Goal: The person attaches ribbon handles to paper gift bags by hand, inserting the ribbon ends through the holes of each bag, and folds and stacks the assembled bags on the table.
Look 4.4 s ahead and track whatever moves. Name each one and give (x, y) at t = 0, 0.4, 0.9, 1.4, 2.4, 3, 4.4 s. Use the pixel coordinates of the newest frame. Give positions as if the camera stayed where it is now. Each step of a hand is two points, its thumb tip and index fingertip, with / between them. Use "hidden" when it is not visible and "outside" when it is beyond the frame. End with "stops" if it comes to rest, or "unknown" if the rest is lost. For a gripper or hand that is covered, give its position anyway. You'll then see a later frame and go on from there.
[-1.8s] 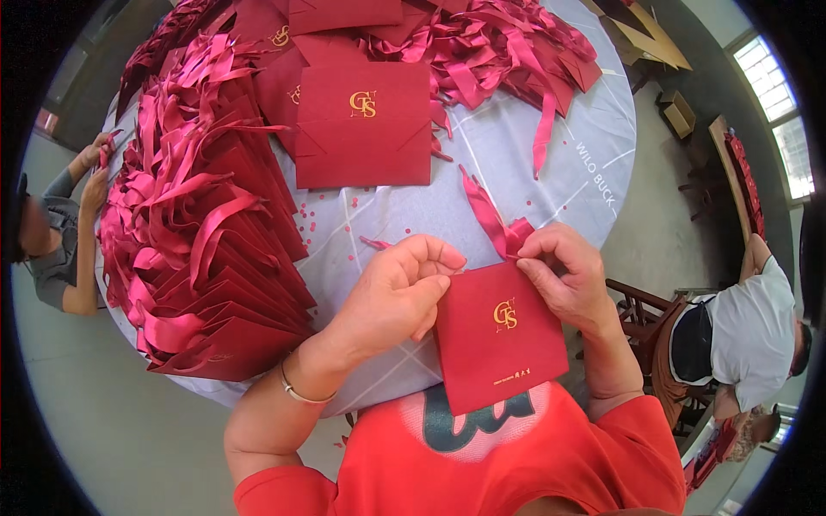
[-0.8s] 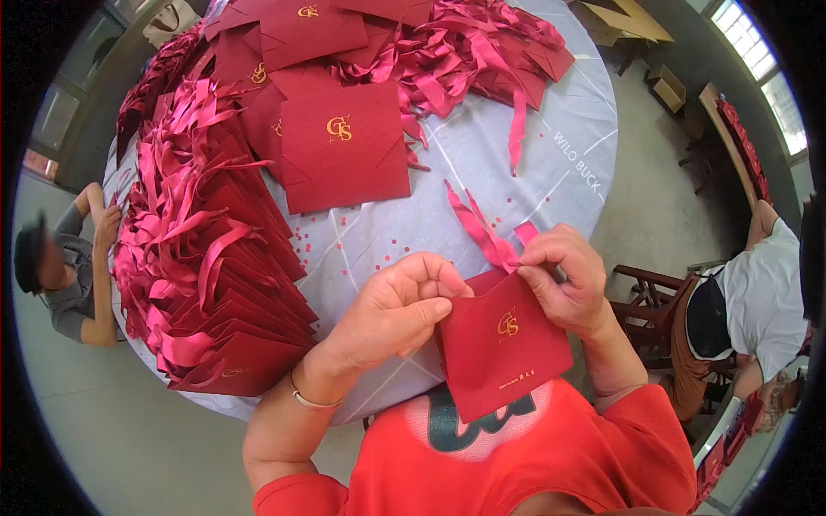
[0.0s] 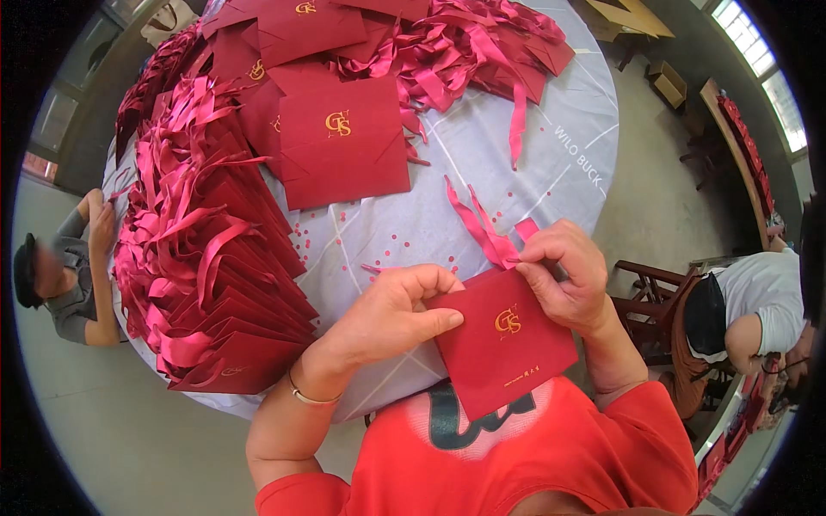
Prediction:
red gift bag with ribbon handles: (505, 341) (503, 345) (503, 343) (498, 350) (491, 354) (495, 357) (511, 348)
pink satin ribbon: (496, 243) (489, 245) (491, 246) (500, 246) (503, 250) (508, 247) (463, 293)
left hand: (466, 316)/(469, 297) (463, 324)/(465, 311) (460, 313)/(464, 305) (457, 314)/(463, 305) (452, 315)/(461, 305) (447, 311)/(456, 299) (457, 334)/(447, 313)
right hand: (518, 265)/(530, 257) (511, 263)/(518, 257) (514, 265)/(524, 259) (484, 306)/(487, 299) (486, 330)/(483, 318) (470, 314)/(464, 304) (406, 203)/(407, 180)

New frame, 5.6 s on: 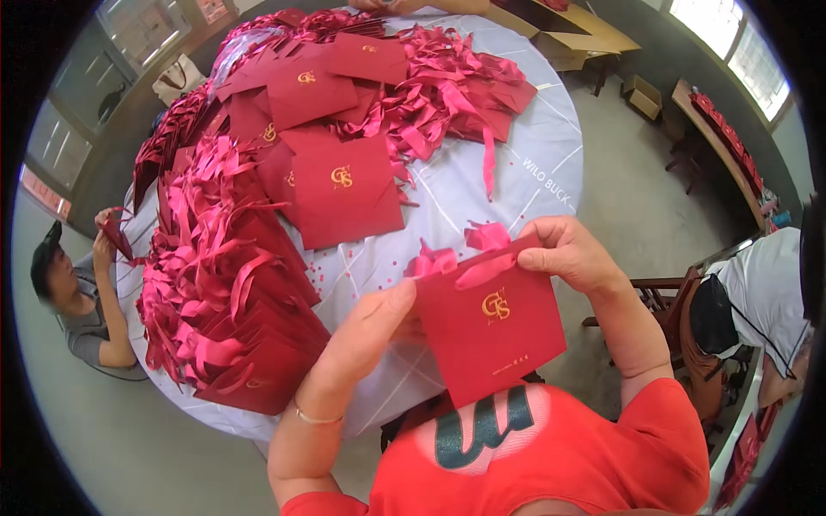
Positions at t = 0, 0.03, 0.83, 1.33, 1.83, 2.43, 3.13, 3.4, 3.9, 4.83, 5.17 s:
red gift bag with ribbon handles: (492, 322) (491, 328) (467, 345) (465, 341) (457, 362) (461, 323) (462, 325) (460, 318) (465, 322) (460, 302) (452, 283)
pink satin ribbon: (483, 272) (480, 280) (458, 313) (453, 307) (444, 329) (447, 274) (442, 285) (452, 281) (460, 284) (457, 266) (454, 259)
left hand: (412, 284)/(434, 301) (413, 285)/(437, 299) (407, 278)/(424, 280) (419, 285)/(428, 278) (367, 261)/(378, 257) (424, 300)/(422, 276) (425, 295)/(426, 277) (419, 295)/(420, 278) (423, 297)/(423, 275) (423, 293)/(412, 260) (422, 297)/(409, 253)
right hand: (519, 256)/(513, 254) (516, 262)/(510, 260) (500, 308)/(496, 291) (472, 293)/(454, 278) (469, 314)/(456, 299) (466, 259)/(466, 240) (453, 290)/(457, 278) (499, 243)/(503, 236) (481, 242)/(490, 242) (492, 258)/(487, 247) (495, 249)/(494, 233)

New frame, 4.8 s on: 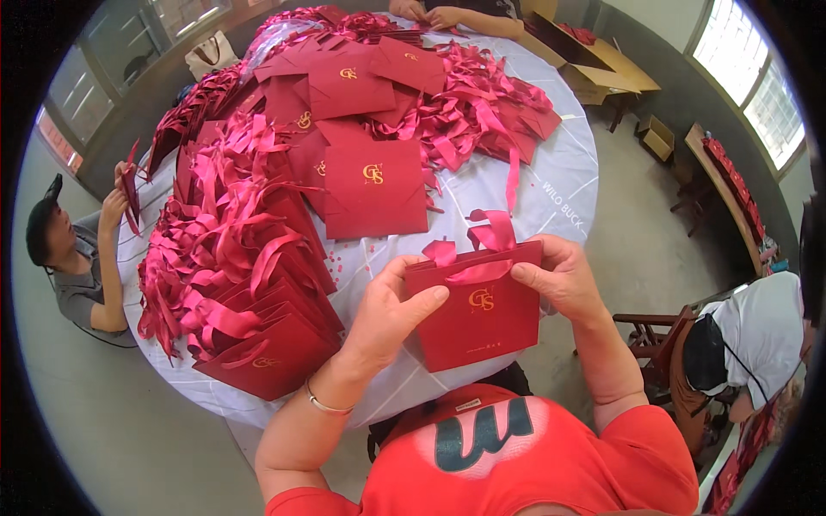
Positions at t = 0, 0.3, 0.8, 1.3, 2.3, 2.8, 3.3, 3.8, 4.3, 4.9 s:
red gift bag with ribbon handles: (476, 307) (473, 287) (471, 274) (474, 294) (473, 299) (446, 177) (266, 327) (246, 355) stops
pink satin ribbon: (478, 272) (477, 265) (473, 292) (471, 315) (475, 291) (461, 152) (263, 315) (225, 355) stops
left hand: (443, 294)/(435, 262) (443, 297)/(434, 254) (451, 309)/(414, 236) (437, 321)/(405, 220) (429, 313)/(447, 262) (418, 279)/(367, 220) (486, 308)/(496, 285) (473, 331)/(480, 292) (436, 317)/(450, 285) (449, 336)/(459, 319)
right hand: (512, 268)/(507, 258) (517, 260)/(516, 245) (489, 327)/(514, 245) (480, 338)/(517, 274) (489, 354)/(519, 293) (498, 155)/(509, 129) (310, 280)/(309, 235) (318, 359)/(284, 259) (274, 332)/(257, 239) (284, 341)/(231, 258)

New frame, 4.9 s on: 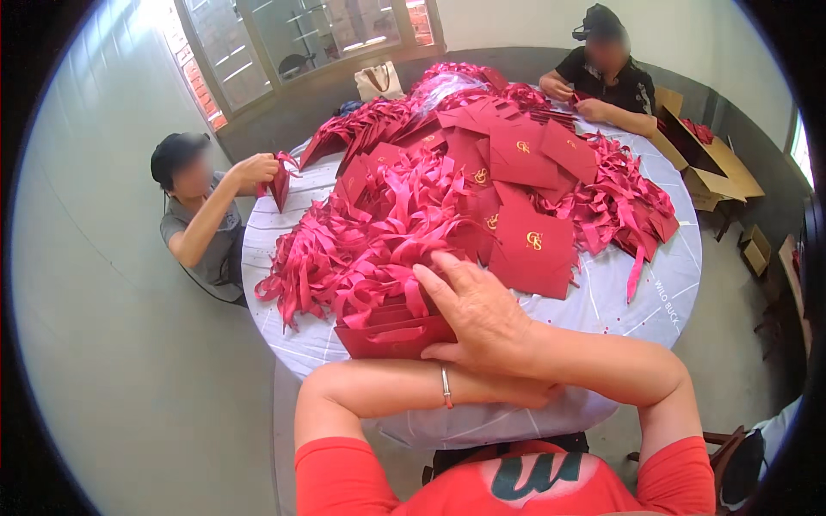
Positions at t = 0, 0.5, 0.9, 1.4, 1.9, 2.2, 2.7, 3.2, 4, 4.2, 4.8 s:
flat red gift bag with gold logo: (533, 252) (533, 252) (533, 252) (560, 239) (604, 226) stops
flat red gift bag with gold logo: (484, 224) (484, 224) (484, 224) (484, 224) (517, 216) (506, 201) (505, 172) (506, 159) (543, 97) (561, 100) (522, 280)
left hand: (553, 393)/(563, 382) (536, 387)/(549, 377) (552, 392)/(570, 375) (551, 396)/(566, 379) (549, 400)/(565, 382) (546, 402)/(563, 384) (549, 399)/(567, 382) (549, 400)/(568, 381) (552, 397)/(568, 382) (554, 393)/(566, 379) (554, 405)/(559, 389)
right hand: (432, 350)/(423, 269) (429, 354)/(426, 276) (489, 284)/(504, 226) (550, 243)/(567, 202) (485, 237)/(480, 204) (492, 223)/(499, 187) (496, 209)/(509, 168) (474, 213)/(490, 164) (559, 88)/(561, 74) (600, 108)/(596, 98) (552, 249)/(550, 238)

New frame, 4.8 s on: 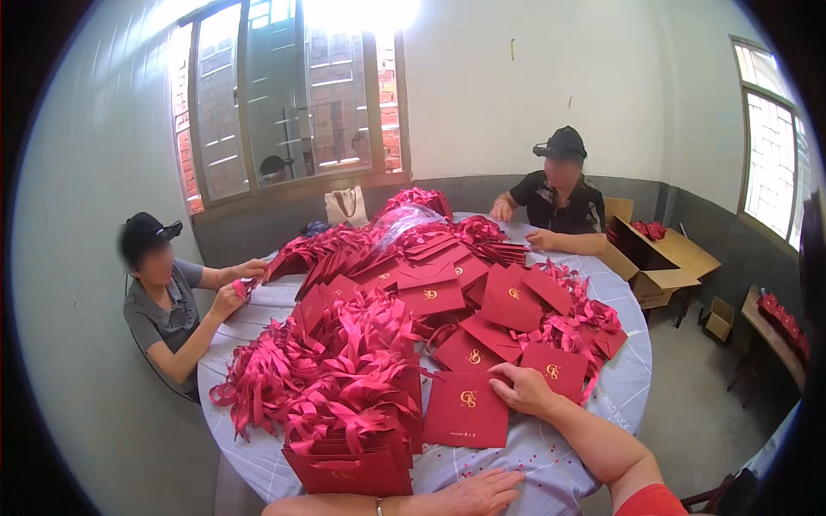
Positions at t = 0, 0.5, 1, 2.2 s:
flat red gift bag with gold logo: (467, 409) (495, 387) (452, 417) (490, 426)
left hand: (504, 515)/(508, 501) (510, 486)/(513, 458) (498, 449)/(483, 416) (490, 470)/(484, 433)
right hand: (497, 379)/(496, 369) (530, 352)/(526, 343) (478, 440)/(470, 429) (637, 445)/(670, 310)

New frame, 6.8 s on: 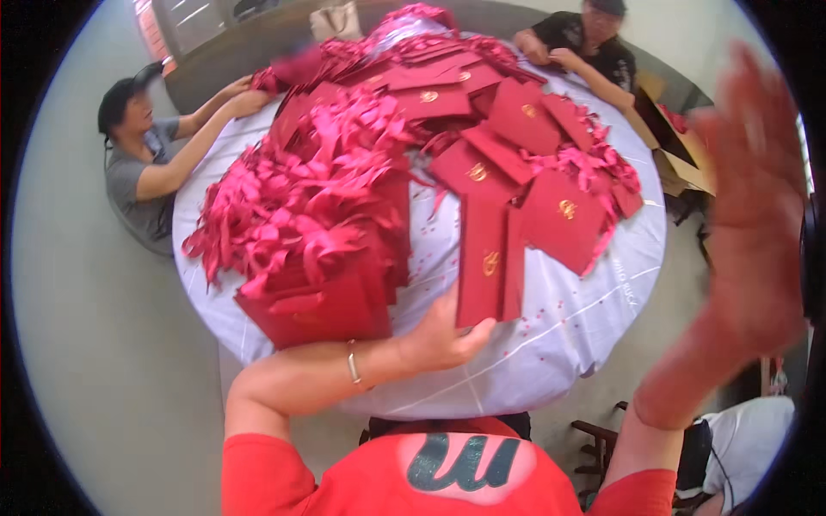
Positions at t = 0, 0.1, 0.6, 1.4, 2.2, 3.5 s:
flat red gift bag with gold logo: (489, 261) (481, 265) (483, 274) (487, 289) (485, 291) (493, 304)
pink satin ribbon: hidden hidden hidden hidden (539, 259) (536, 350)
left hand: (490, 321)/(494, 284) (478, 328)/(481, 286) (481, 319)/(479, 260) (460, 293)/(437, 244) (487, 315)/(489, 283) (479, 318)/(466, 265)

